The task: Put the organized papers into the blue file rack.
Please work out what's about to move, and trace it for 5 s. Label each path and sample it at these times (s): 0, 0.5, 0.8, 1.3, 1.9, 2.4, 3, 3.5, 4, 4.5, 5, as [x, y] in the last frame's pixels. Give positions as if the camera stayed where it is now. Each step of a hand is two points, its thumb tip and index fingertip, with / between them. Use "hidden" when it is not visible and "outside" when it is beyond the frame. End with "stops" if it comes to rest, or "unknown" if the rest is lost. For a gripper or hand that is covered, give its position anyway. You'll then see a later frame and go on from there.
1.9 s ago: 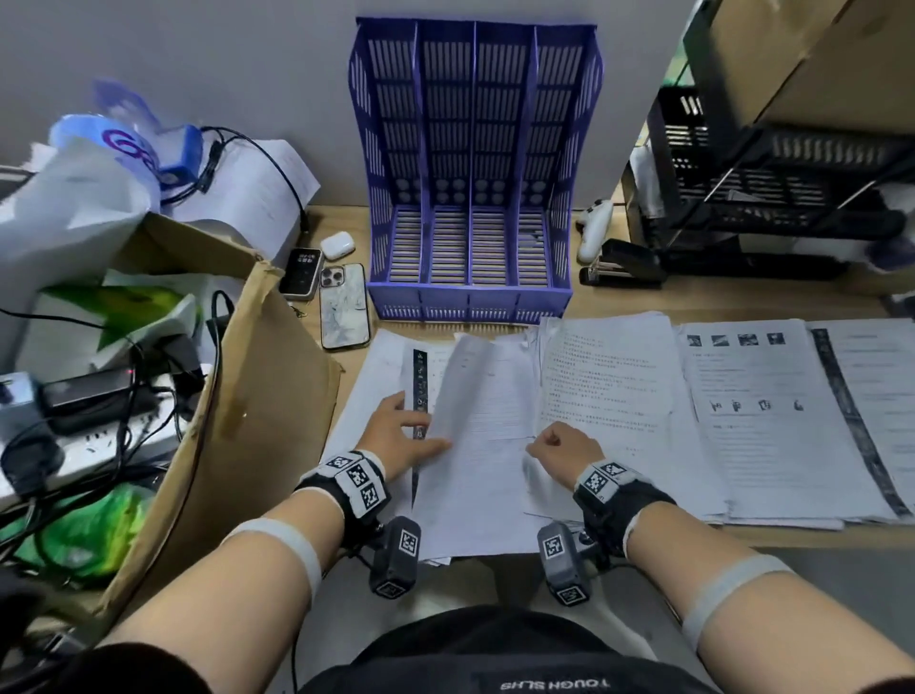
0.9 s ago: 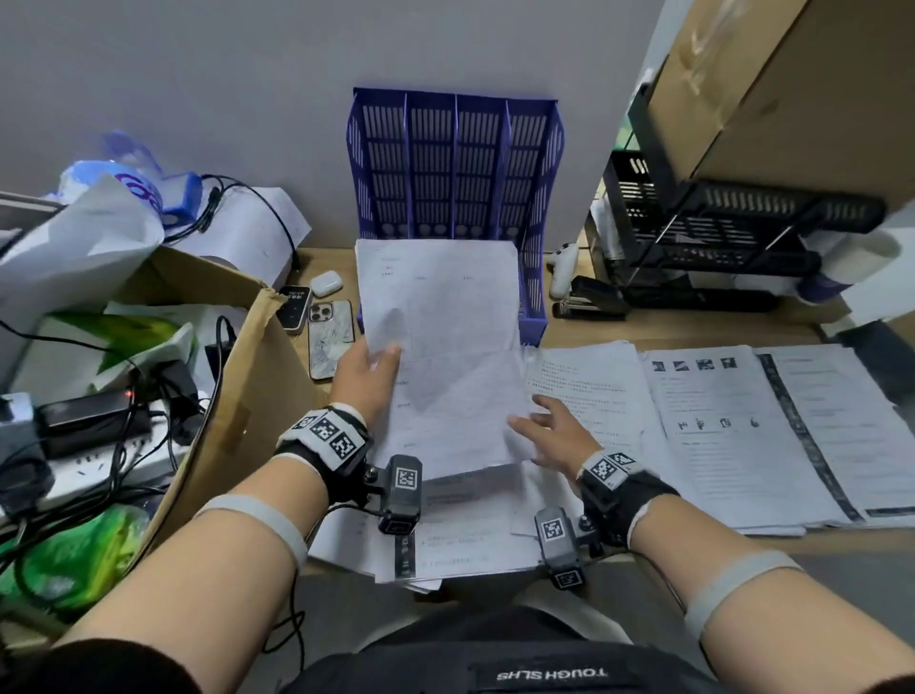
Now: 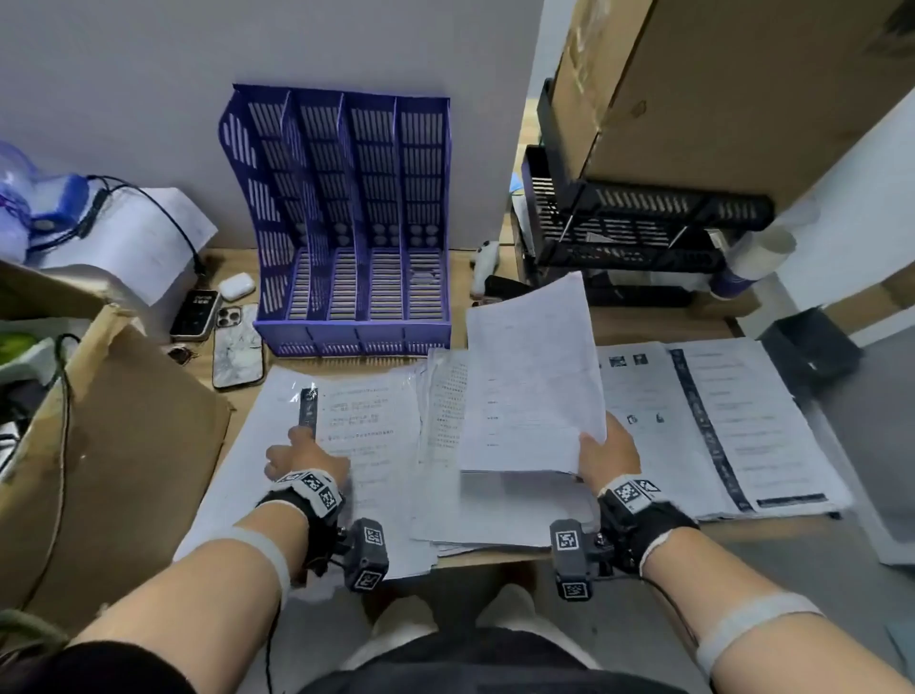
faintly printed white form sheet: [532, 376] [521, 437] [476, 435] [407, 447] [361, 449] [318, 451] stops
printed sheet with black stripe: [366, 458] [366, 458] [320, 417] [217, 395] [325, 431] [485, 442] [582, 426] [743, 413] [760, 414] [766, 404] [766, 404]
thick stack of text pages: [486, 486] [486, 486] [486, 486] [486, 486] [486, 486] [486, 486] [486, 486] [486, 486] [486, 486] [507, 432] [475, 422]
left hand: [343, 460]/[309, 441] [331, 490]/[295, 488] [281, 481]/[285, 469] [177, 433]/[169, 430] [290, 428]/[272, 429] [397, 446]/[391, 430] [446, 451]/[439, 455] [577, 418]/[580, 423] [595, 401]/[603, 400] [446, 431]/[393, 421] [444, 408]/[435, 398]
right hand: [593, 434]/[586, 419] [559, 494]/[561, 495] [541, 483]/[530, 472] [464, 491]/[460, 475] [368, 453]/[368, 452] [530, 469]/[535, 465] [629, 453]/[625, 470] [819, 447]/[812, 442] [818, 439]/[826, 426] [558, 427]/[553, 413] [538, 437]/[552, 407]

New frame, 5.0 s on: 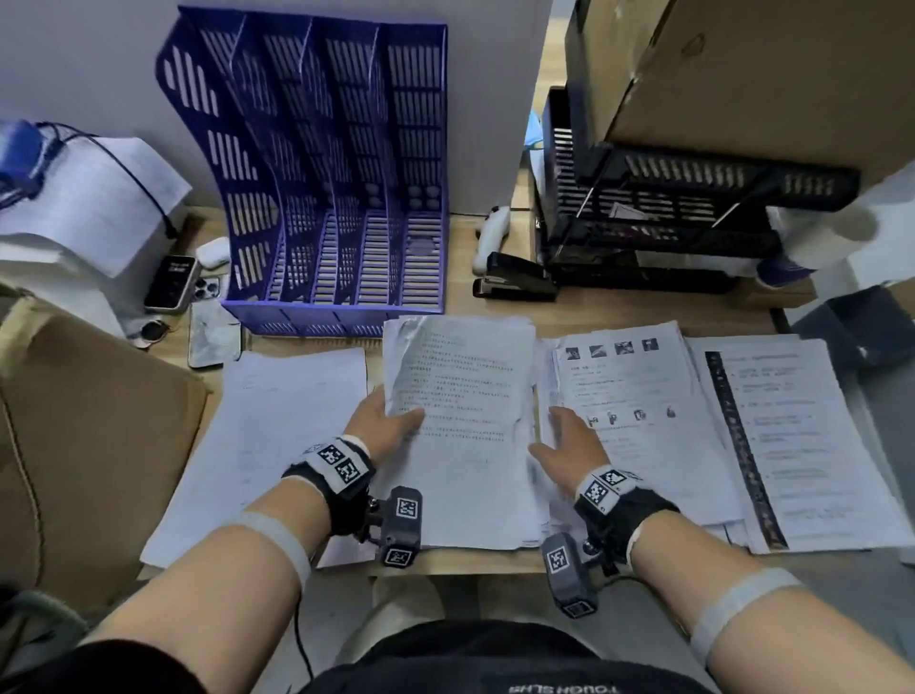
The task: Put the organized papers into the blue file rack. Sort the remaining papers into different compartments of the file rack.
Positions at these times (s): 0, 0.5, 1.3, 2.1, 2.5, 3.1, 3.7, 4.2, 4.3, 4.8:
thick stack of text pages: [460, 429] [470, 315] [446, 299] [133, 92] [183, 92] [227, 103] [226, 143] [256, 200] stops
stack of faintly printed white forms: [276, 451] [276, 451] [276, 451] [276, 451] [276, 451] [276, 451] [276, 451] [276, 451] [276, 451] [305, 438]
left hand: [427, 412]/[420, 396] [408, 327]/[403, 302] [398, 342]/[393, 340] [124, 245]/[97, 169] [206, 271]/[140, 169] [227, 287]/[176, 189] [232, 270]/[252, 267] [238, 430]/[203, 400] [243, 437]/[210, 416] [255, 419]/[262, 385]
right hand: [532, 445]/[552, 409] [539, 349]/[537, 341] [486, 299]/[489, 296] [20, 69]/[27, 24] [112, 83]/[95, 34] [150, 114]/[139, 45] [167, 159]/[178, 172] [357, 422]/[383, 415] [351, 440]/[366, 445] [372, 414]/[393, 393]

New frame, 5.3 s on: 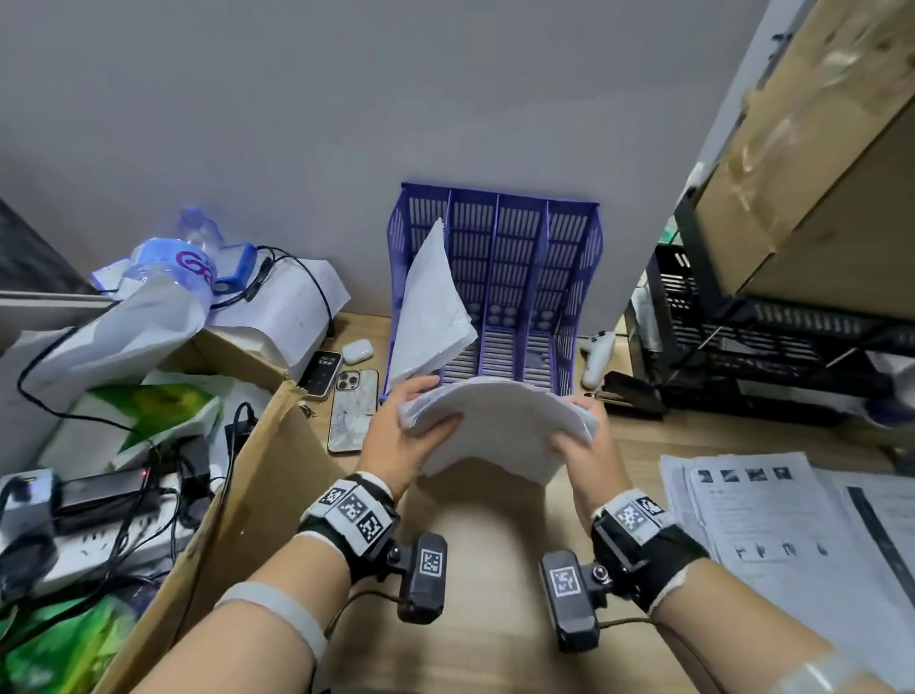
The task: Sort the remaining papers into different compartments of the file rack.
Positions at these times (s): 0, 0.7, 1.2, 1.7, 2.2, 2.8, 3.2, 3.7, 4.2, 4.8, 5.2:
thick stack of text pages: [429, 315] [429, 315] [429, 315] [400, 287] [407, 294] [423, 319] stops
stack of faintly printed white forms: [496, 422] [600, 353] [580, 328] [488, 277] [449, 291] [475, 300] stops
stack of pages with small pictures: [765, 544] [765, 544] [765, 544] [765, 544] [765, 544] [765, 544] [765, 544] [771, 544] [724, 501] [718, 433] [682, 349]
left hand: [459, 419]/[439, 389] [523, 397]/[570, 344] [469, 398]/[461, 370] [412, 371]/[390, 325] [421, 377]/[410, 353] [636, 526]/[629, 525] [716, 545]/[673, 522] [718, 541]/[710, 531] [700, 507]/[688, 504] [639, 454]/[640, 479] [607, 437]/[609, 378]
right hand: [549, 440]/[551, 403] [515, 413]/[517, 394] [551, 381]/[552, 404] [479, 323]/[477, 324] [452, 305]/[460, 317] [703, 515]/[707, 492] [834, 588]/[850, 560] [822, 581]/[818, 558] [776, 530]/[788, 496] [720, 486]/[749, 493] [625, 399]/[608, 400]

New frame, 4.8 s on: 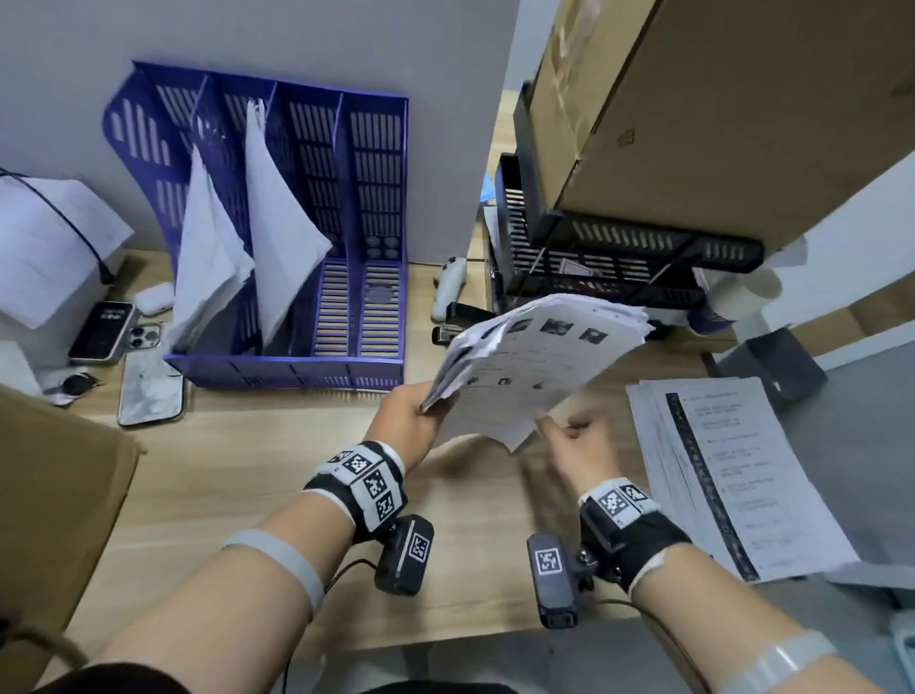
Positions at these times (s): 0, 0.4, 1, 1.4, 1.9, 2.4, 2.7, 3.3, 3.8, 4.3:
stack of pages with small pictures: [526, 365] [477, 277] [335, 230] [297, 212] [321, 243] stops
stack of black-striped pages: [739, 475] [739, 475] [739, 475] [739, 475] [739, 475] [739, 475] [739, 475] [740, 453] [730, 360] [483, 359]
left hand: [454, 393]/[450, 420] [405, 383]/[406, 316] [285, 318]/[235, 254] [265, 322]/[230, 269] [307, 338]/[294, 329] [588, 446]/[585, 444] [658, 451]/[633, 431] [693, 459]/[681, 438] [602, 373]/[597, 344] [429, 371]/[427, 377]
right hand: [533, 415]/[564, 417] [414, 341]/[399, 343] [327, 289]/[318, 283] [276, 241]/[293, 251] [307, 305]/[327, 275] [672, 472]/[673, 455] [761, 483]/[794, 463] [720, 472]/[738, 467] [683, 387]/[685, 379] [496, 406]/[537, 396]

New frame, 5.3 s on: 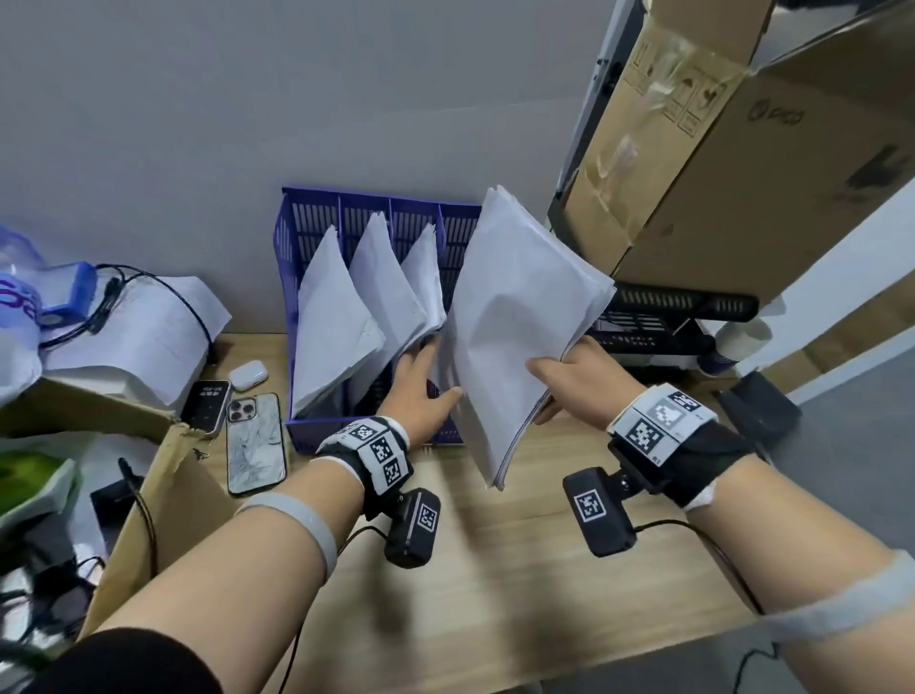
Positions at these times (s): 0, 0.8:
stack of black-striped pages: [515, 326] [443, 309]
left hand: [460, 387]/[438, 335] [424, 376]/[402, 326]
right hand: [534, 360]/[520, 364] [469, 323]/[467, 331]

